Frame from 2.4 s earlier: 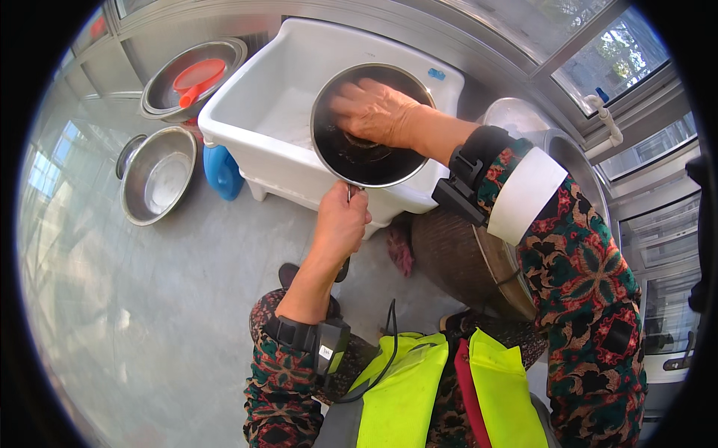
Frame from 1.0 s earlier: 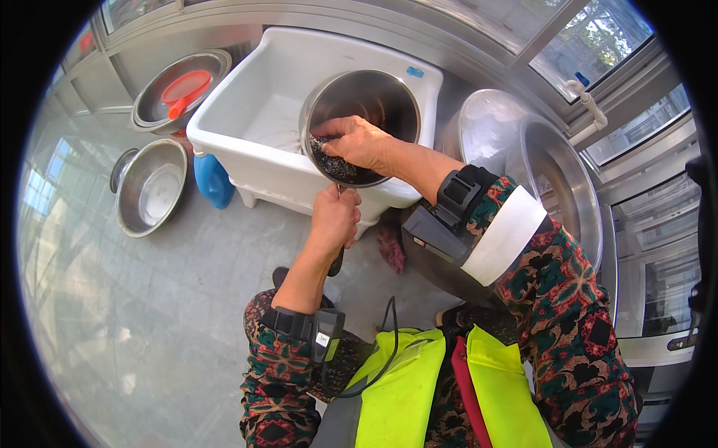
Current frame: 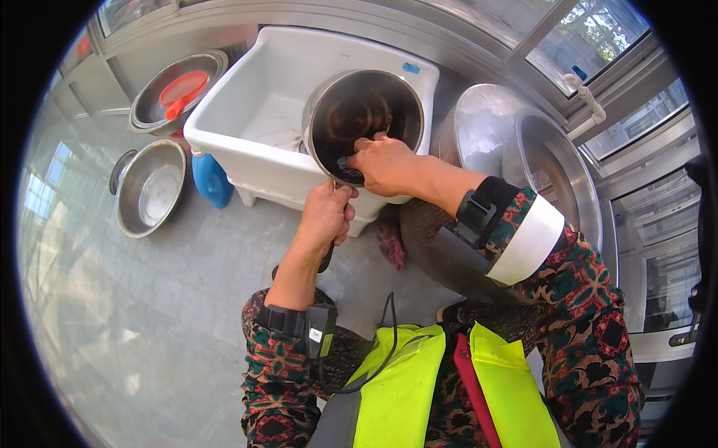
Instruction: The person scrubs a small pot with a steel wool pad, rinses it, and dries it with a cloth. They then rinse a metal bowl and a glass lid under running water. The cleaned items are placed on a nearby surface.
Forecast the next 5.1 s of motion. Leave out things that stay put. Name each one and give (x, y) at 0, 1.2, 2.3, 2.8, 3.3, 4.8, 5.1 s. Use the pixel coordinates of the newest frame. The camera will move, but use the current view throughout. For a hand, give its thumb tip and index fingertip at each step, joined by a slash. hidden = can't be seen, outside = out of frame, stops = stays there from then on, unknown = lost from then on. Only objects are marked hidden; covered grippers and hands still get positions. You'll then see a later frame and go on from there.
small steel pot with black handle: (365, 128) (357, 122) (357, 124) (355, 125) (356, 127) (324, 46) (277, 58)
steel wool pad: (348, 167) (321, 144) (320, 147) (317, 123) hidden hidden (393, 52)
left hand: (348, 187)/(354, 195) (354, 183)/(357, 193) (357, 183)/(359, 193) (354, 184)/(357, 195) (353, 183)/(356, 192) (280, 92)/(270, 91) (266, 111)/(268, 117)
right hand: (370, 173)/(351, 163) (337, 141)/(327, 135) (332, 140)/(318, 133) (327, 108)/(320, 107) (360, 121)/(357, 118) (398, 98)/(383, 95) (420, 68)/(394, 59)

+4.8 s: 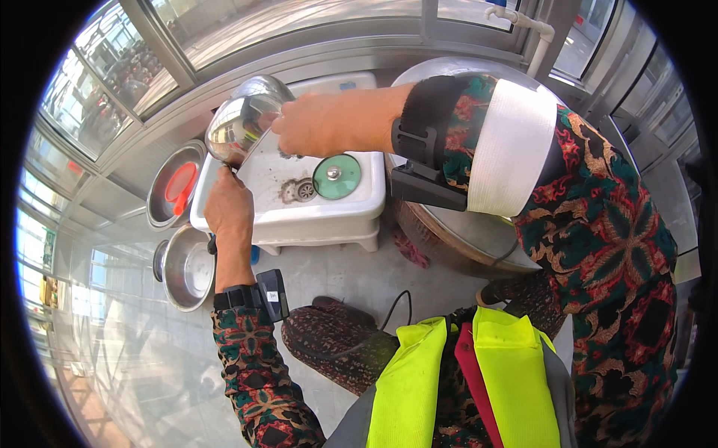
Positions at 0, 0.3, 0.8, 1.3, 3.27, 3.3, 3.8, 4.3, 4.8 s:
small steel pot with black handle: (247, 121) (220, 148) (414, 53) (470, 117) (475, 116) (475, 117) (477, 121) (476, 123) (480, 126)
steel wool pad: hidden (280, 109) (514, 92) (538, 152) (433, 137) (431, 137) (447, 121) (453, 150) (461, 154)
left hand: (231, 177)/(226, 178) (233, 193)/(237, 196) (364, 121)/(364, 131) (418, 141)/(408, 138) (425, 146)/(417, 157) stops
right hand: (311, 141)/(301, 144) (309, 108)/(288, 111) (529, 92)/(501, 77) (552, 155)/(529, 142) (473, 162)/(458, 154) (471, 157)/(458, 148) (474, 127)/(470, 120) (458, 142)/(437, 127) (488, 181)/(469, 158)

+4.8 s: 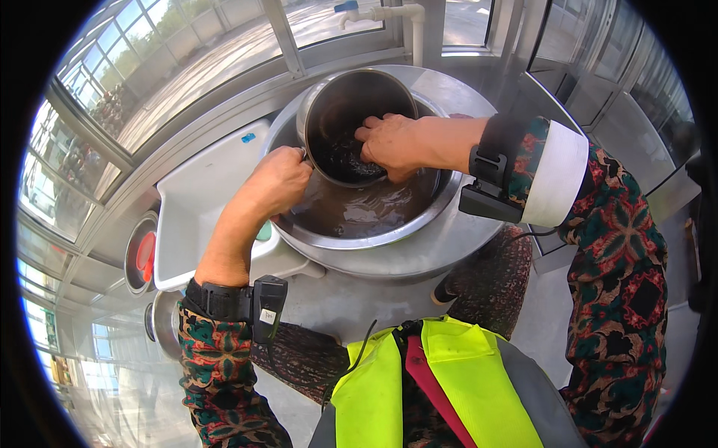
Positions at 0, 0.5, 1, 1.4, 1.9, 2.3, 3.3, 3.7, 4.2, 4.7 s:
small steel pot with black handle: (359, 127) (350, 121) (353, 123) (347, 129) (353, 140) (347, 151) (346, 151) (341, 149) (367, 160) (345, 137)
steel wool pad: (361, 159) (325, 162) hidden hidden hidden hidden hidden (344, 189) (379, 114) (371, 116)
left hand: (306, 165)/(304, 179) (305, 168)/(304, 181) (266, 127)/(264, 123) (310, 146)/(280, 143) (318, 159)/(314, 148) (295, 151)/(300, 132) (295, 147)/(296, 135) (288, 142)/(291, 135) (360, 199)/(348, 178) (345, 101)/(330, 126)
right hand: (395, 177)/(373, 159) (340, 192)/(327, 161) (392, 168)/(380, 160) (354, 184)/(336, 179) (392, 194)/(357, 186) (378, 130)/(348, 133) (348, 148)/(328, 139) (358, 184)/(331, 193) (411, 116)/(382, 107) (399, 138)/(380, 97)

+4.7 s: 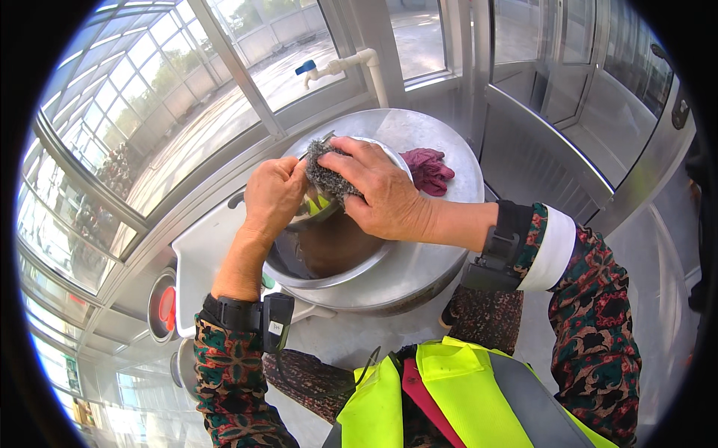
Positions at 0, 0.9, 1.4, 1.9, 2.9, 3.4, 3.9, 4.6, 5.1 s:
small steel pot with black handle: (314, 190) (319, 129) (271, 173) (252, 179) (256, 177) (232, 150) (238, 146) (251, 113) (267, 119)
steel wool pad: (329, 169) (372, 156) (355, 162) (356, 208) (360, 234) stops
left hand: (307, 159)/(301, 183) (242, 123)/(270, 137) (208, 206)/(223, 181) (213, 215)/(224, 190) (217, 212)/(227, 189) (187, 208)/(217, 177) (309, 179)/(314, 185) (294, 189)/(293, 192) (304, 194)/(302, 201)
right hand: (354, 184)/(328, 153) (359, 129)/(345, 135) (344, 149)/(327, 143) (363, 195)/(339, 198) (347, 187)/(335, 157) (335, 177)/(353, 175) (336, 201)/(341, 195) (361, 185)/(346, 174) (429, 158)/(429, 144)

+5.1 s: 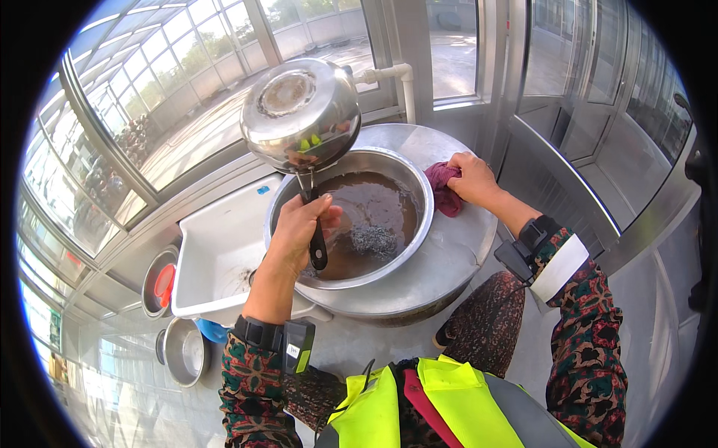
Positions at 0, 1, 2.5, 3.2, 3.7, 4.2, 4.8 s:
small steel pot with black handle: (301, 115) (295, 115) hidden (320, 90) (292, 76) (301, 59) (311, 81)
maroon cloth: (444, 186) (297, 123) (316, 97) (361, 7) (349, 58) (301, 68) (356, 34)
left hand: (325, 193)/(322, 200) (343, 182)/(336, 193) (336, 214)/(333, 207) (317, 205)/(310, 214) (334, 159)/(324, 173) (319, 173)/(304, 187) (330, 203)/(363, 203)
right hand: (448, 178)/(450, 165) (301, 130)/(309, 69) (333, 167)/(288, 166) outside/(314, 14) (342, 34)/(341, 21) (293, 143)/(268, 145) (327, 16)/outside

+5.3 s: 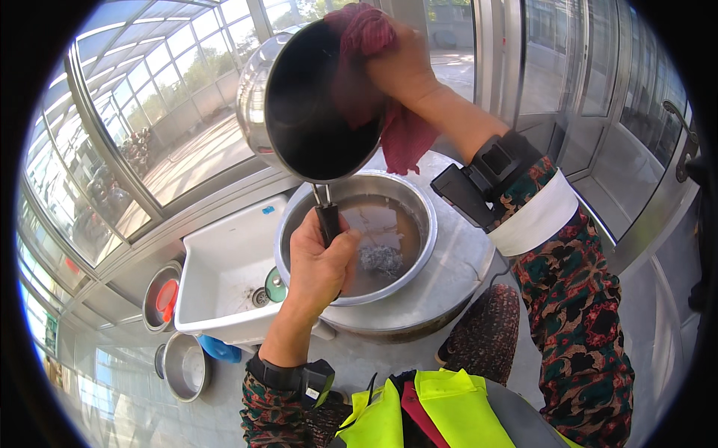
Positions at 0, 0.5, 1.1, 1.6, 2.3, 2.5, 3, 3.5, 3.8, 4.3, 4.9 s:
small steel pot with black handle: (314, 101) (243, 119) (201, 155) (224, 239) (200, 262) (200, 268) (203, 281) (192, 277) (192, 276) (189, 278) (209, 271)
maroon cloth: (381, 78) (296, 182) (244, 188) (209, 179) (198, 292) (222, 279) (189, 305) (212, 272) (209, 281) (182, 276) (232, 292)
left hand: (352, 229)/(344, 231) (305, 227)/(302, 219) (268, 244)/(267, 244) (263, 323)/(269, 320) (246, 339)/(249, 338) (239, 336)/(241, 336) (234, 333)/(241, 333) (233, 332)/(237, 333) (238, 331)/(240, 331) (233, 331)/(236, 332) (248, 331)/(250, 332)
right hand: (358, 44)/(357, 34) (280, 171)/(277, 170) (216, 124)/(210, 126) (176, 114)/(170, 114) (204, 293)/(199, 296) (235, 270)/(236, 268) (190, 290)/(186, 284) (215, 252)/(218, 248) (223, 282)/(231, 273) (180, 277)/(185, 260) (243, 281)/(243, 281)

